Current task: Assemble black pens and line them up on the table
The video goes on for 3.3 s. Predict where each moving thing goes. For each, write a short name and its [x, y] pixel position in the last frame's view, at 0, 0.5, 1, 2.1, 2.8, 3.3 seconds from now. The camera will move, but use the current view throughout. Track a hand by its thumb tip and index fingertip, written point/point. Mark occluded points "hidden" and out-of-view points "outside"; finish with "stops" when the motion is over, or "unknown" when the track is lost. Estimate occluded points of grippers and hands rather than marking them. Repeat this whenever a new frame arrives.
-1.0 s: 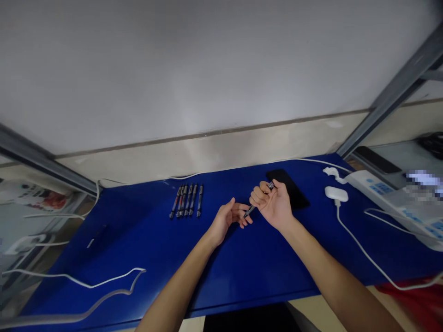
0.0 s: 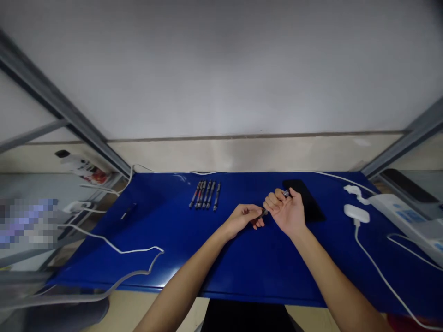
left hand: [263, 209]/[266, 215] [261, 219]/[268, 221] [259, 218]/[268, 220] [255, 202]/[267, 218] [258, 207]/[267, 222] [265, 218]/[264, 224]
right hand: [286, 188]/[287, 202] [282, 191]/[283, 205] [279, 190]/[280, 201] [279, 190]/[281, 203] [281, 190]/[278, 204] [272, 189]/[262, 198]

